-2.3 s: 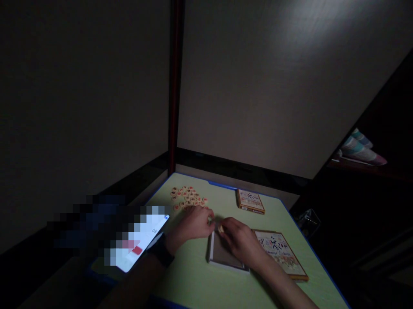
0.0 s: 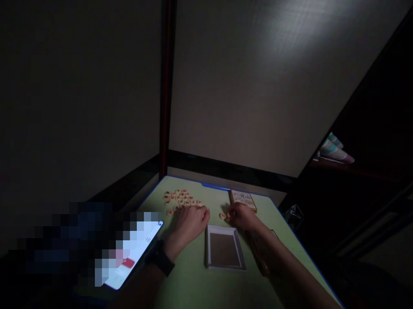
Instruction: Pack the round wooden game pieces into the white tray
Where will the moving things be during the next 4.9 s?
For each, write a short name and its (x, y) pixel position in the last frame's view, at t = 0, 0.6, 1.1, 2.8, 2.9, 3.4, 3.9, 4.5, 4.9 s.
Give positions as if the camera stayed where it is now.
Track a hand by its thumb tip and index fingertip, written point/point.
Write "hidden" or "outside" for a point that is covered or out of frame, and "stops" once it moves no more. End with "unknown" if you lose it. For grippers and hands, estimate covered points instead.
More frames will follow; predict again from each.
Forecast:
round wooden game piece: (228, 216) (215, 215) (209, 212) stops
round wooden game piece: hidden hidden hidden hidden hidden hidden (223, 218) (226, 223) (222, 227)
round wooden game piece: hidden hidden hidden hidden hidden (217, 204) (237, 211) (226, 226) (220, 228)
left hand: (207, 211)/(204, 218) (226, 244)/(224, 245) (231, 253)/(227, 249) (235, 259)/(228, 257) (231, 249)/(226, 250) (205, 198)/(208, 207) (223, 216)/(224, 219) (227, 223)/(228, 222) (217, 217)/(217, 217)
right hand: (228, 219)/(228, 219) (214, 219)/(213, 215) (204, 204)/(197, 203) (201, 217)/(194, 214) (201, 215)/(195, 213) (214, 209)/(216, 208) (235, 217)/(233, 211) (223, 231)/(223, 221) (221, 233)/(221, 230)

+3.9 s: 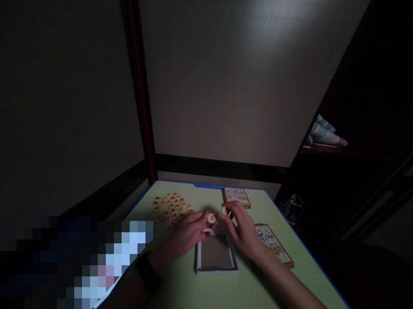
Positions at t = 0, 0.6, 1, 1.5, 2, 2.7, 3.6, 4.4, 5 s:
round wooden game piece: (211, 219) (213, 224) (211, 229) (202, 232) stops
round wooden game piece: (224, 210) (214, 227) (210, 230) (202, 235) (202, 235) (203, 235) hidden hidden hidden
round wooden game piece: hidden hidden hidden hidden hidden hidden hidden (203, 212) (212, 231)
left hand: (210, 216)/(213, 220) (213, 223)/(216, 223) (206, 218)/(207, 218) (196, 230)/(202, 231) (195, 228)/(200, 234) (195, 228)/(198, 236) (175, 206)/(179, 205) (189, 212)/(183, 208) (185, 213)/(184, 212)
right hand: (223, 217)/(220, 210) (211, 233)/(211, 222) (210, 234)/(211, 231) (205, 237)/(202, 233) (206, 237)/(201, 232) (207, 237)/(200, 232) (198, 209)/(196, 209) (209, 216)/(202, 215) (214, 236)/(214, 234)

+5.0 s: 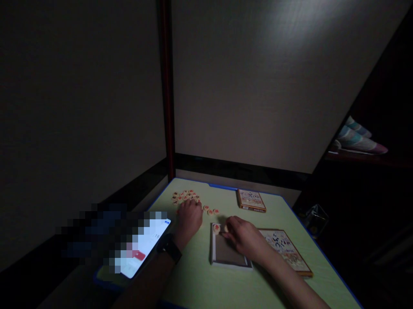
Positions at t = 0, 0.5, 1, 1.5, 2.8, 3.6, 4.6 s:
round wooden game piece: (226, 229) (219, 235) (222, 232) hidden hidden hidden hidden
round wooden game piece: (206, 208) (211, 208) (219, 213) (225, 224) (222, 228) stops
left hand: (200, 210)/(200, 209) (210, 207)/(215, 204) (219, 216)/(222, 207) (226, 232)/(226, 215) (217, 231)/(219, 231) (216, 229)/(220, 226) (175, 199)/(181, 196)
right hand: (228, 234)/(228, 232) (224, 237)/(223, 234) (226, 228)/(223, 221) (228, 228)/(221, 224) (227, 233)/(224, 230) (228, 233)/(224, 230) (232, 229)/(227, 230)

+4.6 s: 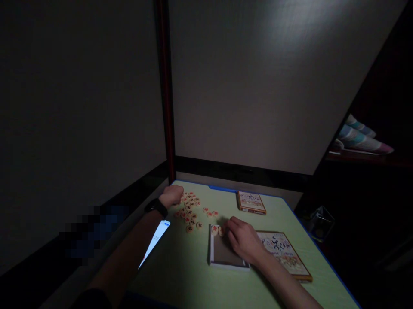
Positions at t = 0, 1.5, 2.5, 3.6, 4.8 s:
round wooden game piece: hidden (217, 191) (232, 214) (229, 218) (219, 235)
round wooden game piece: hidden hidden (223, 212) (227, 220) (217, 238)
left hand: (175, 201)/(180, 198) (216, 193)/(218, 192) (227, 209)/(224, 211) (230, 220)/(224, 214) (210, 219)/(212, 226)
right hand: (230, 231)/(225, 233) (235, 219)/(229, 206) (232, 217)/(233, 214) (226, 223)/(225, 213) (220, 241)/(216, 238)

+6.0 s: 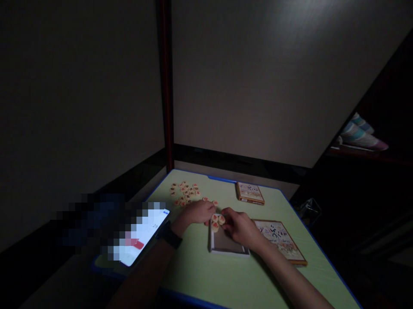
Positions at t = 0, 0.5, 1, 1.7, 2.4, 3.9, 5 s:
left hand: (213, 209)/(211, 220) (210, 197)/(211, 205) (225, 217)/(225, 219) (217, 203)/(223, 205) (205, 196)/(209, 191) (244, 238)/(239, 238) (218, 203)/(218, 213)
right hand: (228, 226)/(220, 216) (229, 224)/(221, 214) (239, 209)/(233, 206) (218, 198)/(214, 198) (205, 185)/(204, 186) (219, 203)/(213, 205) (213, 205)/(212, 205)

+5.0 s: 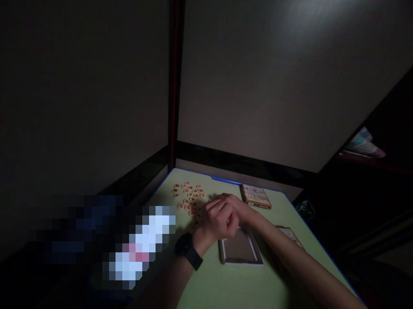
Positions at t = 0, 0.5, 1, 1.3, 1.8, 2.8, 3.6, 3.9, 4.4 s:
left hand: (231, 210)/(230, 220) (223, 206)/(220, 211) (225, 210)/(222, 216) (226, 210)/(222, 215) (226, 210)/(222, 215) (226, 208)/(221, 213) (223, 204)/(220, 208) (209, 193)/(208, 199) (179, 205)/(183, 206)
right hand: (220, 210)/(219, 209) (239, 238)/(232, 236) (239, 238)/(230, 232) (240, 237)/(235, 234) (236, 238)/(227, 232) (233, 240)/(231, 236) (234, 239)/(231, 233) (241, 236)/(240, 235) (242, 226)/(241, 229)

